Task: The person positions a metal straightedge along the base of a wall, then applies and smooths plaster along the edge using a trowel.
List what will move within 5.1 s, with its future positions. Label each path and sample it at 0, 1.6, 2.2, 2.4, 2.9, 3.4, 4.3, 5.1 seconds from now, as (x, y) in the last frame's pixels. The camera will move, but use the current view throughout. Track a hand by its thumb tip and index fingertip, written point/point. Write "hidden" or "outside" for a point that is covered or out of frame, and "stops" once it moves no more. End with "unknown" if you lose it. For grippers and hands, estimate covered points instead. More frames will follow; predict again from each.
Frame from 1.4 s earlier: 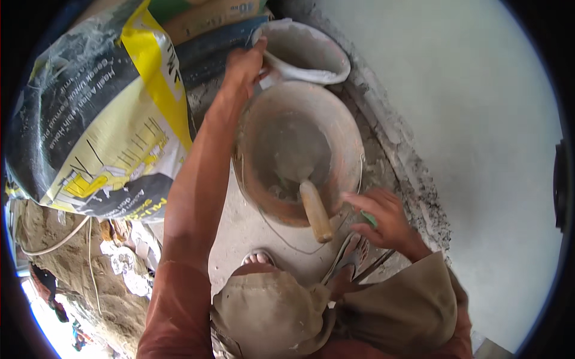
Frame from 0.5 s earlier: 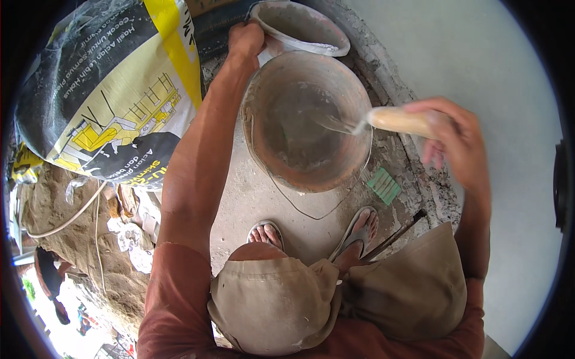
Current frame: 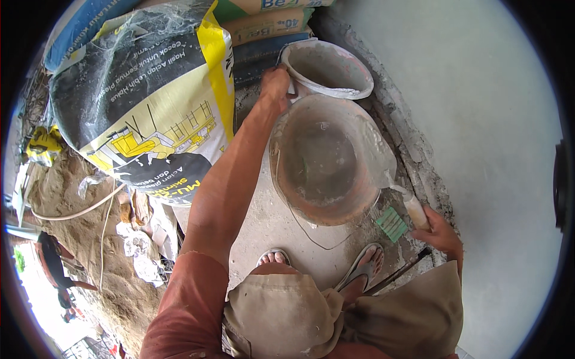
small white bucket: (327, 70) (310, 92) (309, 95) (300, 106) stops
wooden-handled trowel: (395, 186) (380, 173) (380, 205) (386, 211) (392, 202) (383, 210) (390, 239) (406, 227)
long metal straightedge: hidden hidden (324, 56) (324, 56) (324, 56) (324, 56) (309, 46) (361, 80)
left hand: (282, 64)/(282, 67) (248, 179)/(260, 193) (275, 106)/(271, 114) (262, 120)/(259, 125) (248, 134)/(253, 140) (319, 78)/(310, 93) (333, 74)/(328, 73) (392, 125)/(391, 122)
right hand: (416, 227)/(412, 208) (390, 233)/(394, 223) (410, 233)/(413, 226) (410, 231)/(416, 227) (405, 231)/(413, 228) (402, 226)/(408, 223) (408, 259)/(412, 256) (395, 261)/(403, 252)

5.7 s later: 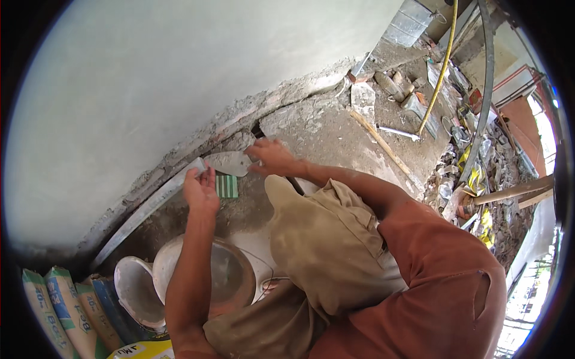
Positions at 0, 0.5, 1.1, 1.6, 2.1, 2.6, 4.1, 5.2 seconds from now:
wooden-handled trowel: (241, 163) (253, 163) stops
long metal straightedge: (148, 208) (191, 177) (227, 144) (229, 144) (222, 147) (189, 155) (160, 164) (156, 166)
left hand: (194, 165)/(196, 163) (263, 130)/(266, 133) (232, 168)/(238, 170) (187, 172)/(194, 175) (180, 173)/(185, 174) (142, 190)/(144, 185) (116, 199)/(117, 206) (115, 200)/(115, 208)
right hand: (252, 169)/(248, 151) (251, 169)/(239, 169) (298, 96)/(294, 101) (310, 91)/(305, 97) (308, 90)/(303, 95) (299, 87)/(291, 93) (272, 91)/(267, 94) (265, 94)/(261, 97)

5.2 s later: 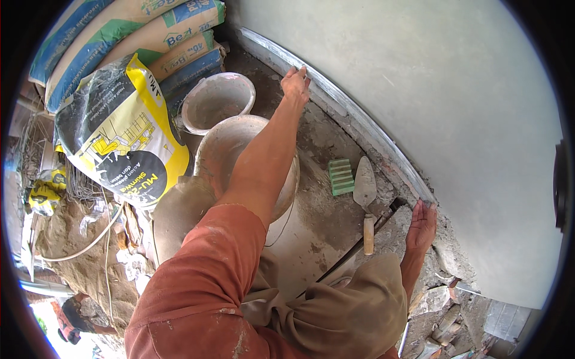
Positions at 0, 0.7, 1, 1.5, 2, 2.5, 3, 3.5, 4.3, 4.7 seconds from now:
long metal straightedge: (350, 108) (351, 109) (351, 110) (350, 109) (353, 109) (349, 109) (355, 117) (357, 113) (360, 115) (362, 116)
right hand: (435, 206)/(431, 202) (436, 206)/(431, 201) (437, 206)/(432, 201) (436, 205)/(431, 200) (437, 206)/(431, 200) (434, 204)/(429, 200) (429, 200)/(424, 201) (432, 195)/(425, 195) stops

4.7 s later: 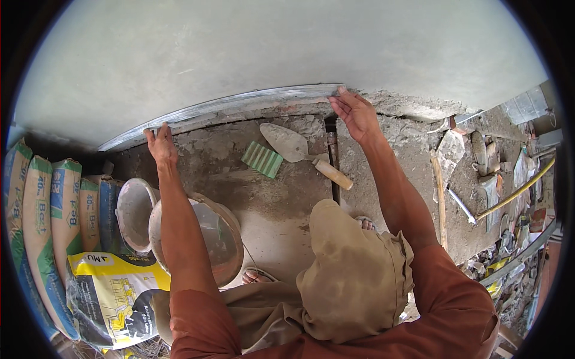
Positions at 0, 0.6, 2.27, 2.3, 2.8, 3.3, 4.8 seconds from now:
wooden-handled trowel: (305, 156) (305, 156) (114, 164) (115, 164) (113, 165) (117, 166) (154, 167)
long metal straightedge: (220, 105) (222, 104) (185, 109) (183, 110) (181, 110) (176, 113) (198, 112)
left hand: (162, 124)/(148, 127) (179, 120)/(150, 130) (198, 109)/(155, 122) (198, 109)/(155, 123) (197, 109)/(155, 125) (192, 109)/(152, 126) (175, 118)/(154, 120)
right hand: (342, 88)/(339, 92) (341, 114)/(342, 115) (116, 174)/(126, 175) (117, 174)/(127, 175) (111, 171)/(120, 174) (117, 174)/(126, 178) (157, 179)/(171, 187)

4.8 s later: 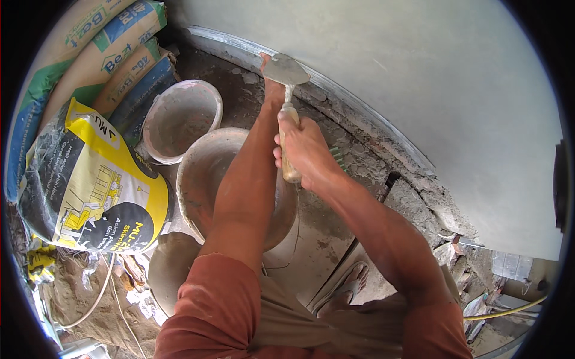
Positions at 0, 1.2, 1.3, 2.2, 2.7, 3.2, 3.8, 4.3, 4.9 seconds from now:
wooden-handled trowel: (288, 99) (419, 190) (423, 197) (442, 222) (438, 227) (402, 266) (421, 255) (421, 266) (421, 266)
long metal straightedge: (328, 87) (346, 99) (343, 98) (342, 102) (341, 103) (322, 109) (370, 145) (401, 190) (435, 207)
left hand: (308, 74)/(283, 55) (313, 77)/(269, 56) (309, 75)/(267, 55) (304, 74)/(266, 54) (298, 73)/(259, 56) (293, 76)/(286, 75) (363, 129)/(356, 128) (398, 177)/(389, 168) (378, 147)/(379, 154)
right hand: (287, 111)/(286, 129) (399, 215)/(392, 221) (404, 221)/(397, 226) (424, 249)/(419, 252) (420, 254)/(416, 254) (392, 271)/(393, 267) (408, 264)/(409, 265) (439, 229)/(430, 224) (462, 232)/(455, 231)

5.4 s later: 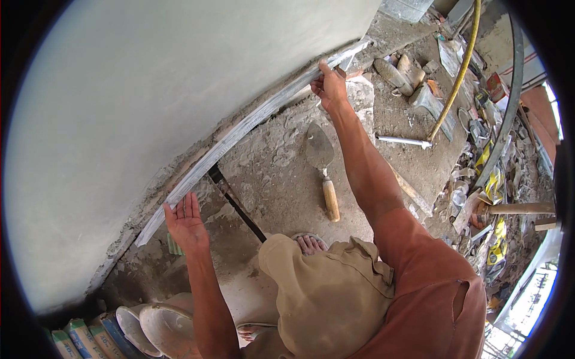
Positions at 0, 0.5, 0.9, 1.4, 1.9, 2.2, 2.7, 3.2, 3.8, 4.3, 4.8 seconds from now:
long metal straightedge: (247, 124) (248, 122) (246, 121) (234, 128) (223, 127) (221, 126) (221, 124) (222, 125) (223, 123) (236, 114) (234, 114)
left hand: (163, 204)/(176, 197) (166, 198)/(178, 189) (166, 197)/(179, 189) (166, 190)/(179, 184) (162, 184)/(172, 182) (163, 182)/(172, 181) (163, 179)/(171, 178) (163, 179)/(171, 179) (162, 180)/(170, 179) stops
right hand: (322, 62)/(319, 70) (322, 60)/(320, 69) (321, 59)/(318, 68) (326, 59)/(323, 67) (327, 57)/(323, 60) (328, 55)/(324, 59) (328, 54)/(324, 57) (327, 54)/(324, 58) (325, 55)/(322, 59) (319, 58)/(314, 63) (320, 57)/(315, 64)

